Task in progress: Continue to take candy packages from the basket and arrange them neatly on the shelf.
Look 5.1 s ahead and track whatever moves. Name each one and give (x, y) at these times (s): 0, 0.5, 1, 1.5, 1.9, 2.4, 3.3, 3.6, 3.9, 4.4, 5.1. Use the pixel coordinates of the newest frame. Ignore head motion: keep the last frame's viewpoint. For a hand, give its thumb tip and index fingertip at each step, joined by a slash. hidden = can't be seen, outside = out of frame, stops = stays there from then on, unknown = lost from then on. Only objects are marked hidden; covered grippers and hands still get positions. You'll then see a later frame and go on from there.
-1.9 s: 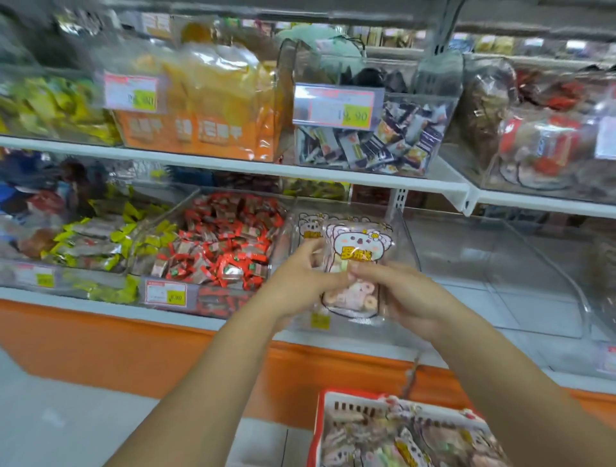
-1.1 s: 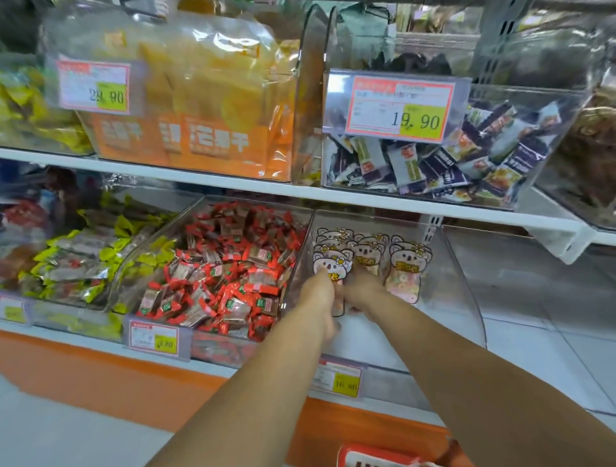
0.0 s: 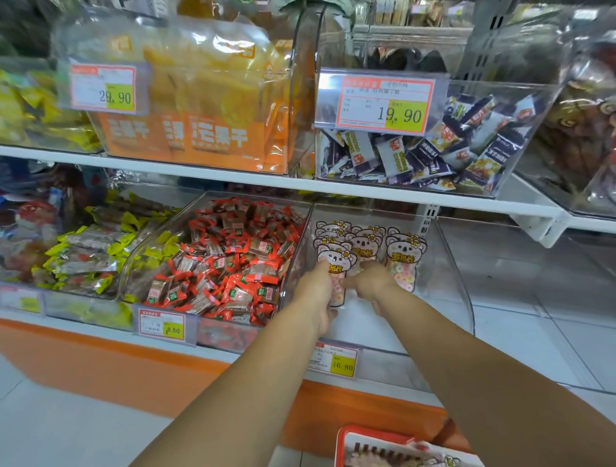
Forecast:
small stack of koala candy packs: (333, 273) (324, 260) stops
koala candy pack: hidden hidden outside outside outside outside outside outside outside outside (310, 274)
koala candy pack: hidden hidden hidden outside outside outside outside outside outside outside (325, 281)
koala candy pack: hidden hidden outside outside outside outside outside outside outside outside (389, 270)
left hand: (326, 257)/(340, 270) (405, 331)/(401, 315) outside outside outside outside outside/(407, 465) outside outside outside/(419, 444) (333, 281)/(306, 258)
right hand: (338, 281)/(359, 266) (430, 346)/(430, 323) outside outside outside outside outside outside outside outside (380, 284)/(385, 270)

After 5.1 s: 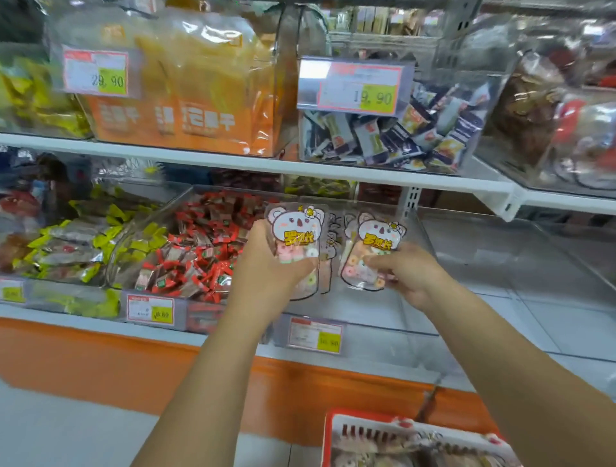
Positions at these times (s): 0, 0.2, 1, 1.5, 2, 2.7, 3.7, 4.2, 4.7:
koala candy pack: (295, 250) (296, 249) (309, 261) (346, 267) (386, 265) (384, 265) (386, 254) (384, 256) (382, 258)
koala candy pack: (310, 258) (314, 260) (320, 268) (315, 267) (314, 277) (315, 279) stops
koala candy pack: (371, 253) (356, 265) (351, 264) (351, 257) (351, 245) stops
left hand: (317, 258)/(291, 237) (313, 256)/(290, 235) (325, 269)/(304, 242) (359, 278)/(335, 251) (340, 265)/(329, 256) (331, 267)/(325, 256) (343, 280)/(352, 263) unknown
right hand: (362, 266)/(367, 253) (349, 271)/(362, 266) (338, 275)/(366, 267) (349, 260)/(344, 237) (400, 242)/(397, 237) (393, 249)/(399, 234) (371, 288)/(367, 268) unknown

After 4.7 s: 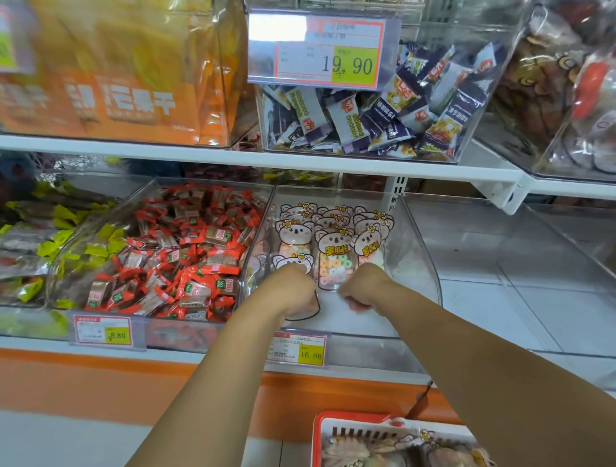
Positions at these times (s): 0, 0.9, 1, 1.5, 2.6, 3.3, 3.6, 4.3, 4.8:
koala candy pack: (370, 252) (359, 255) (346, 268) (346, 269) (374, 256) (370, 253) (371, 254) (373, 255) (374, 272)
koala candy pack: (295, 285) (294, 266) (295, 264) (296, 266) (292, 267) stops
left hand: (304, 284)/(317, 282) (300, 281)/(296, 268) (298, 281)/(298, 274) (300, 279)/(297, 269) (327, 277)/(327, 257) (320, 273)/(320, 255) (317, 277)/(321, 258) (327, 277)/(332, 253) (455, 454)/(458, 431)
right hand: (346, 296)/(347, 295) (310, 276)/(328, 286) (336, 258)/(342, 259) (352, 266)/(366, 236) (369, 249)/(375, 234) (376, 231)/(375, 210) (376, 236)/(371, 204) (385, 242)/(373, 229) (521, 449)/(503, 459)

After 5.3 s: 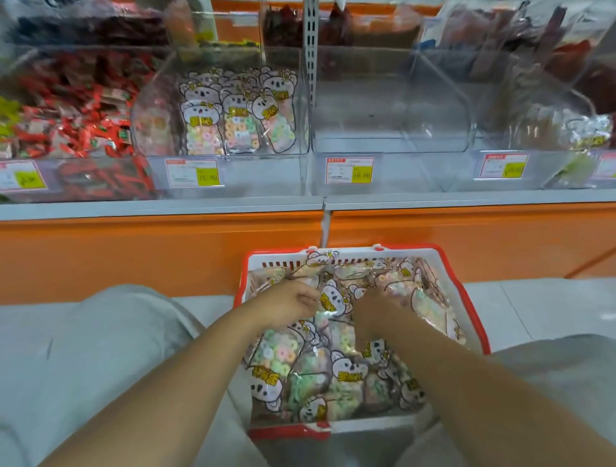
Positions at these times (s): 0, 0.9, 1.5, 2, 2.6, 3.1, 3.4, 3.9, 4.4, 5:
koala candy pack: (274, 123) (274, 123) (274, 123) (274, 123) (275, 124) (275, 124) (277, 110) (281, 116) (286, 117) (281, 101)
koala candy pack: (335, 313) (257, 281) (265, 279) (269, 263) (190, 93) (185, 95) (187, 102) (204, 108) (234, 115) (262, 107)
koala candy pack: (272, 366) (265, 367) (326, 270) (292, 269) (210, 98) (199, 103) (199, 111) (216, 118) (245, 123) (273, 118)
left hand: (317, 310)/(326, 294) (270, 284)/(262, 271) (270, 255)/(257, 261) (306, 263)/(290, 269) (231, 106)/(224, 119) (219, 104)/(210, 108) (218, 111)/(212, 114) (226, 122)/(219, 117) (258, 124)/(249, 121) (264, 128)/(264, 119)
right hand: (356, 347)/(366, 328) (278, 348)/(299, 329) (334, 285)/(333, 283) (297, 275)/(300, 263) (226, 78)/(220, 73) (272, 109)/(258, 88) (271, 95)/(274, 82) (273, 88)/(270, 81) (282, 79)/(283, 87) (277, 113)/(279, 99)

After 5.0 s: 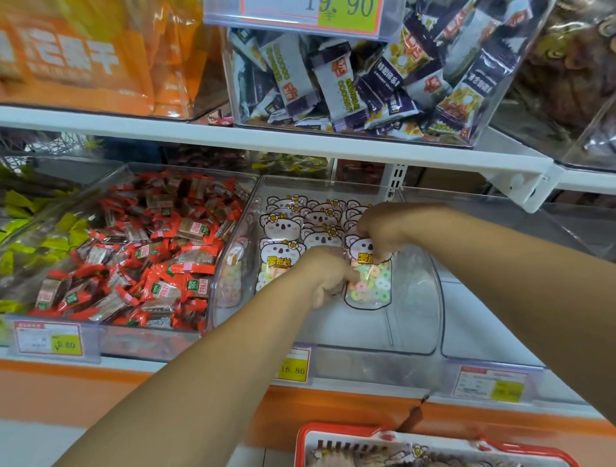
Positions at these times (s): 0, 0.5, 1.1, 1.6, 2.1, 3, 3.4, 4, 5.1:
koala candy pack: (369, 272) (367, 270) (364, 272) (360, 277) (354, 281) (360, 286) stops
left hand: (353, 277)/(352, 265) (312, 272)/(317, 263) (345, 296)/(359, 291) (344, 302)/(353, 293) (320, 294)/(328, 291) (334, 282)/(345, 272) (411, 451)/(414, 429) outside outside
right hand: (370, 262)/(369, 241) (379, 243)/(370, 240) (368, 264)/(350, 243) (370, 268)/(364, 267) (379, 256)/(369, 257) (367, 264)/(361, 248) (452, 406)/(443, 407) outside outside

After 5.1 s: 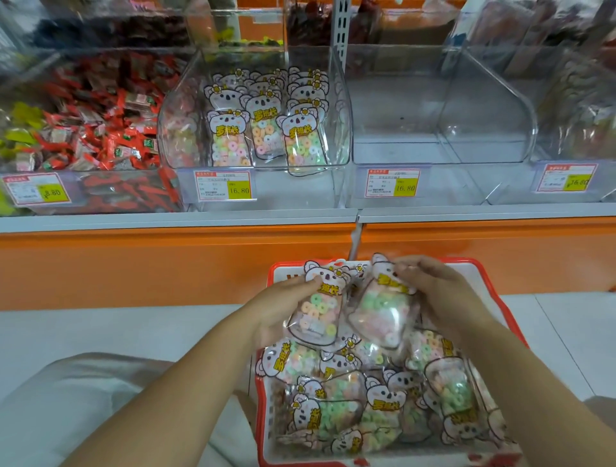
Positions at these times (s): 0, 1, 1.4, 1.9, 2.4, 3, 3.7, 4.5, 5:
koala candy pack: (319, 305) (221, 67) (218, 137) (217, 139) (222, 137) stops
koala candy pack: (384, 303) (232, 80) (223, 147) (220, 147) (222, 142) stops
koala candy pack: (329, 323) (329, 323) (329, 323) (329, 323) (329, 323) (329, 323) (349, 320) (265, 294) (314, 295)
koala candy pack: hidden hidden hidden hidden hidden (355, 358) (355, 358) (304, 348) (352, 290)
left hand: (327, 278)/(312, 278) (146, 77)/(126, 32) (153, 110)/(139, 79) (155, 118)/(144, 85) (150, 114)/(151, 88) (317, 320)/(314, 295) (333, 341)/(342, 287) (272, 307)/(271, 286) (328, 294)/(323, 285)
right hand: (397, 270)/(392, 272) (234, 88)/(238, 69) (217, 153)/(237, 142) (212, 147)/(237, 149) (244, 116)/(259, 109) (353, 312)/(350, 300) (355, 315)/(362, 318) (307, 341)/(310, 333) (357, 297)/(358, 302)

